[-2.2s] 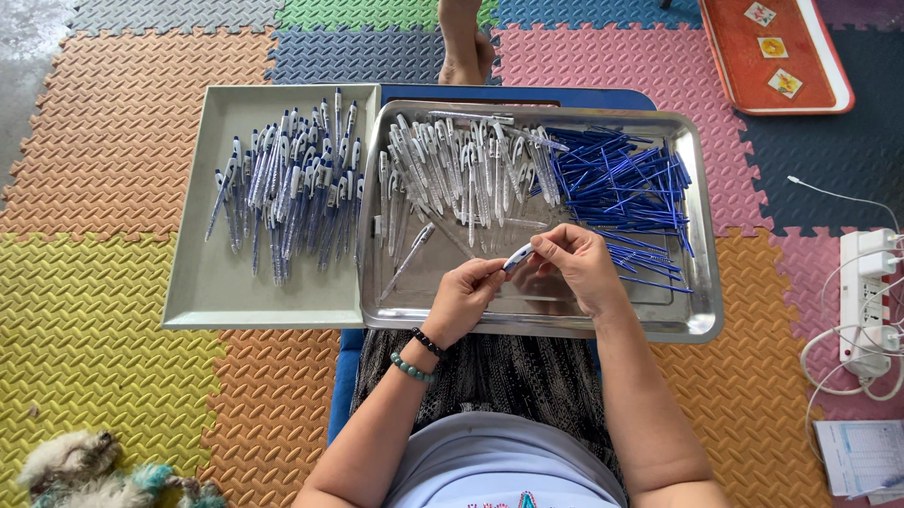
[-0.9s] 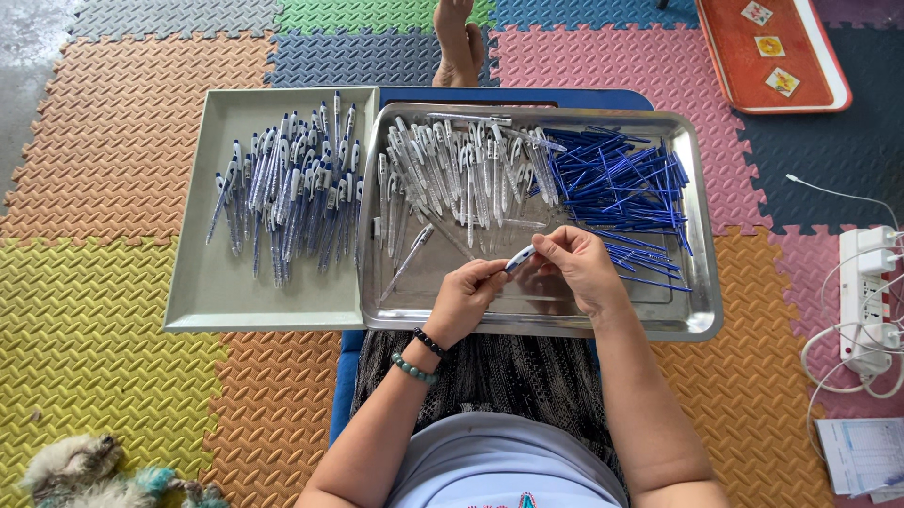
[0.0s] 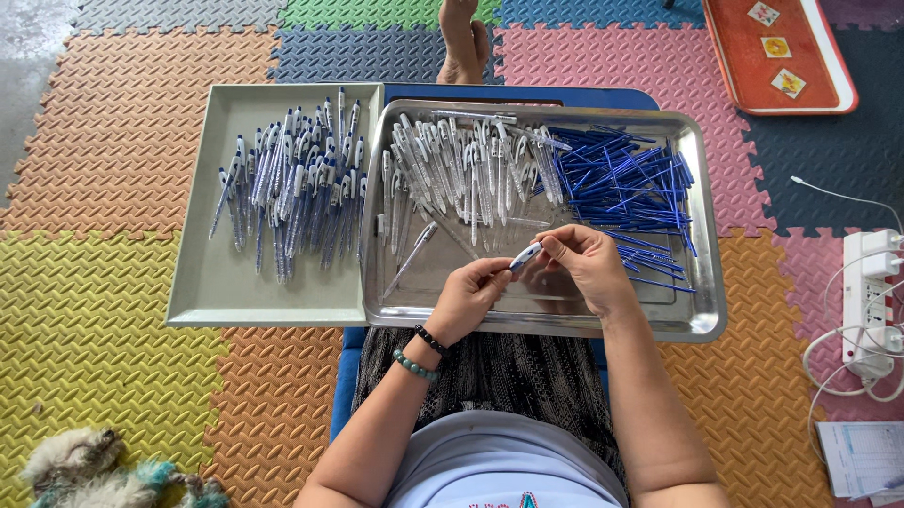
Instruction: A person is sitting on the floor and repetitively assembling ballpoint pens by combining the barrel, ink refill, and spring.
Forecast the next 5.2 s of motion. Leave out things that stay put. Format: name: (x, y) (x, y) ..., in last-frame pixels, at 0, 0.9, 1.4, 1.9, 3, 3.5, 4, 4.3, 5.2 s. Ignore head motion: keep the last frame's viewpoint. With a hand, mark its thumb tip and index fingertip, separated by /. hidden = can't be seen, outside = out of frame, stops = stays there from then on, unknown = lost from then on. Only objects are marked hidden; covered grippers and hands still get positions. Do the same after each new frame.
assembled blue and white pen: (516, 264) (370, 206) hidden hidden hidden hidden hidden hidden hidden
clear pen barrel with white clip: (411, 258) (411, 258) (415, 244) (468, 232) (521, 260) (521, 262) (519, 258) (513, 253) (505, 257)
blue ink refill: hidden hidden hidden hidden hidden hidden hidden (629, 272) (547, 265)
left hand: (508, 273)/(515, 262) (371, 223)/(365, 199) (421, 258)/(411, 251) (466, 240)/(468, 233) (514, 273)/(524, 258) (516, 277)/(522, 259) (510, 272)/(520, 253) (506, 269)/(514, 252) (513, 277)/(511, 257)
right hand: (540, 236)/(535, 235) (530, 261)/(526, 256) (545, 275)/(541, 272) (608, 291)/(610, 290) (549, 213)/(554, 210) (540, 220)/(545, 217) (546, 223)/(545, 226) (652, 258)/(652, 255) (542, 264)/(549, 261)

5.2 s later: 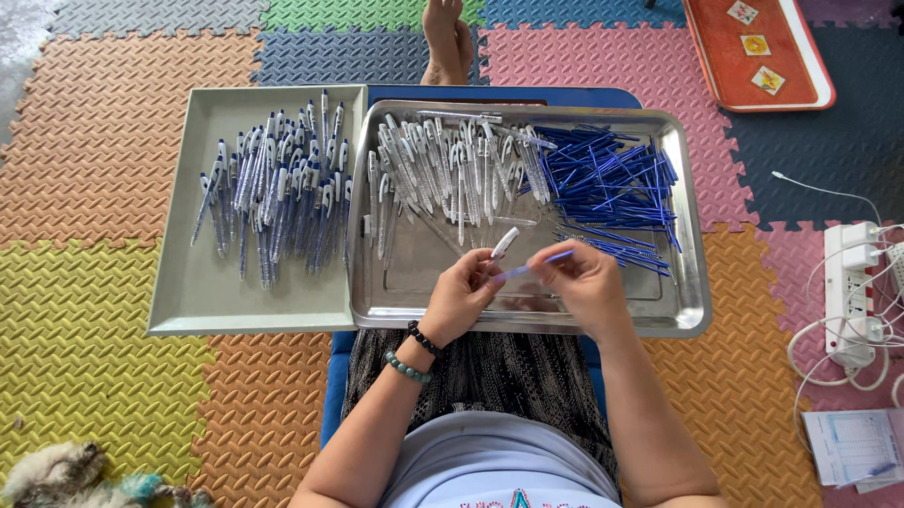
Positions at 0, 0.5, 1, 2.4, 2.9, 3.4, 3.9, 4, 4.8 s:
blue ink refill: (534, 265) (566, 219) (556, 225) (500, 266) (501, 269) (504, 265) hidden hidden hidden
right hand: (529, 264)/(536, 261) (571, 214)/(588, 191) (557, 218)/(585, 187) (530, 223)/(524, 223) (533, 222)/(529, 221) (537, 225)/(529, 215) (586, 216)/(582, 212) stops

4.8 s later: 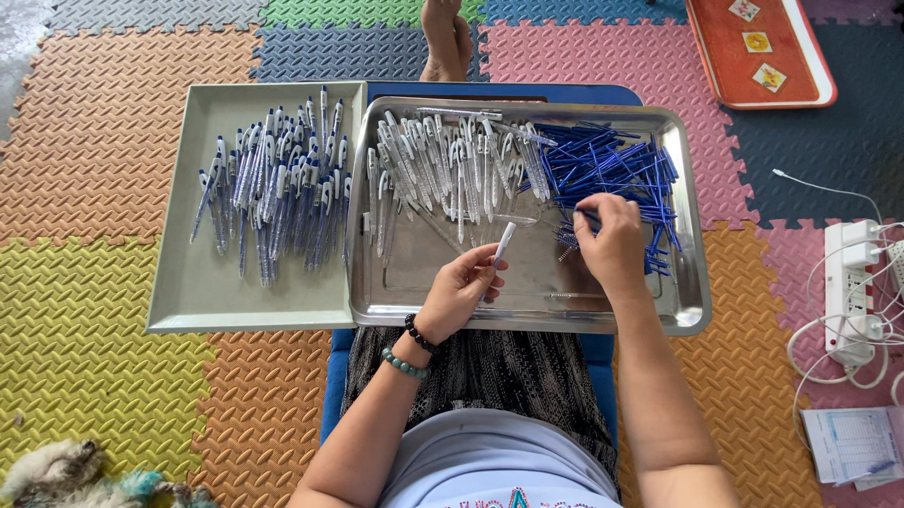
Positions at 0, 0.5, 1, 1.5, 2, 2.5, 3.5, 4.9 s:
clear pen barrel with white clip: (497, 255) (495, 257) (497, 262) (500, 266) (502, 264) (502, 264) (501, 262) (303, 214)
short blue pen plunger: (585, 217) (548, 236) (542, 222) (535, 223) (537, 225) (534, 230) (527, 233) hidden
left hand: (493, 269)/(501, 247) (490, 269)/(500, 248) (491, 274)/(504, 256) (493, 278)/(506, 258) (494, 276)/(508, 257) (493, 276)/(508, 255) (492, 273)/(505, 256) (325, 229)/(313, 202)
right hand: (579, 215)/(581, 210) (551, 221)/(546, 208) (555, 206)/(563, 198) (535, 214)/(551, 206) (539, 221)/(547, 207) (534, 225)/(538, 214) (530, 230)/(527, 227) (577, 250)/(576, 245)

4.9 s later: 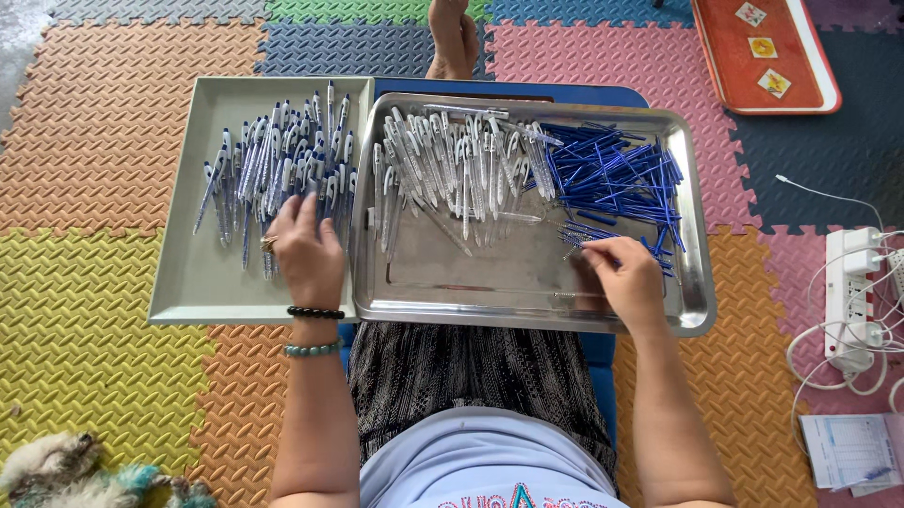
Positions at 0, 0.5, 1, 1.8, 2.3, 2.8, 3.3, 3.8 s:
clear pen barrel with white clip: (309, 206) (308, 232) stops
clear pen barrel with white clip: (444, 227) (445, 227) (440, 242) (507, 259) (514, 261) (513, 259) (503, 250) (502, 246)
left hand: (330, 222)/(319, 195) (456, 238)/(449, 225) (453, 268)/(441, 245) (506, 275)/(510, 255) (508, 276)/(514, 258) (507, 277)/(511, 258) stops
right hand: (583, 250)/(582, 245) (570, 257)/(574, 255) (574, 256)/(575, 250) (533, 231)/(543, 224) (532, 234)/(536, 231) (572, 233)/(574, 220) (628, 236)/(629, 231) (592, 236)/(595, 233)

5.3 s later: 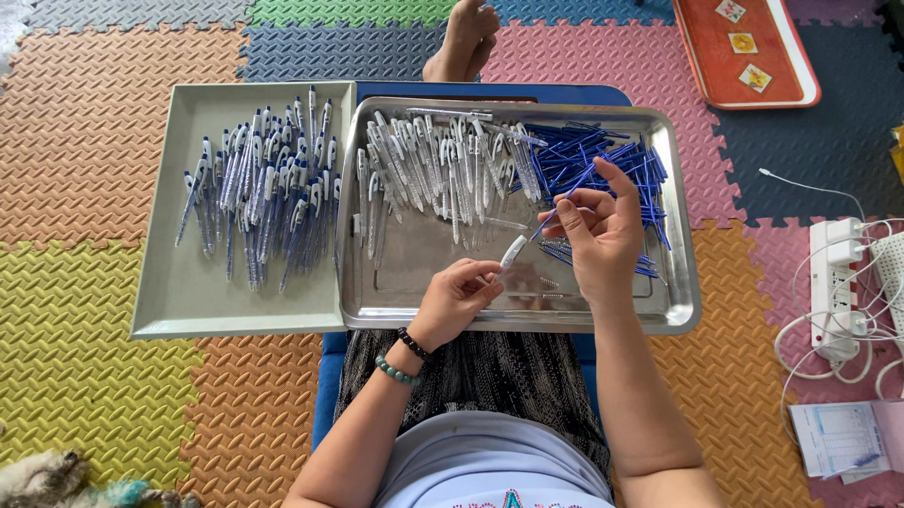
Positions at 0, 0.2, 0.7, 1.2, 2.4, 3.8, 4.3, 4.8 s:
blue ink refill: (562, 202) (561, 204) (540, 214) (501, 265) hidden hidden hidden hidden
short blue pen plunger: hidden hidden (616, 286) (616, 286) (512, 275) (520, 222) stops
right hand: (563, 203)/(600, 161) (560, 203)/(598, 165) (540, 217)/(562, 187) (527, 230)/(527, 226) (509, 282)/(515, 268) (519, 221)/(518, 207) stops

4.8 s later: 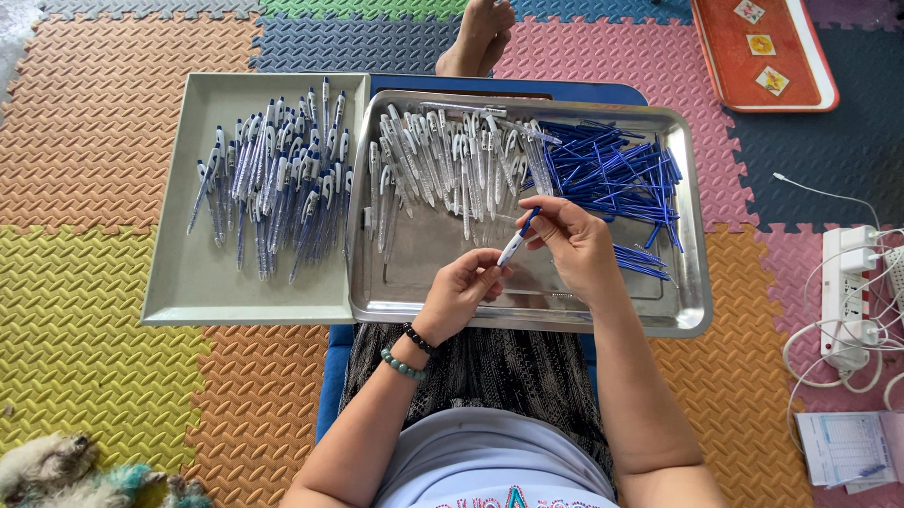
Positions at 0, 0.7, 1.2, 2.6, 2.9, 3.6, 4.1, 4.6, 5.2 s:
right hand: (532, 216)/(524, 203) (528, 214)/(521, 200) (527, 217)/(516, 206) (536, 215)/(538, 201) (532, 212)/(531, 197) (522, 212)/(513, 196) (522, 218)/(513, 204) (527, 216)/(522, 212) (531, 227)/(525, 226)

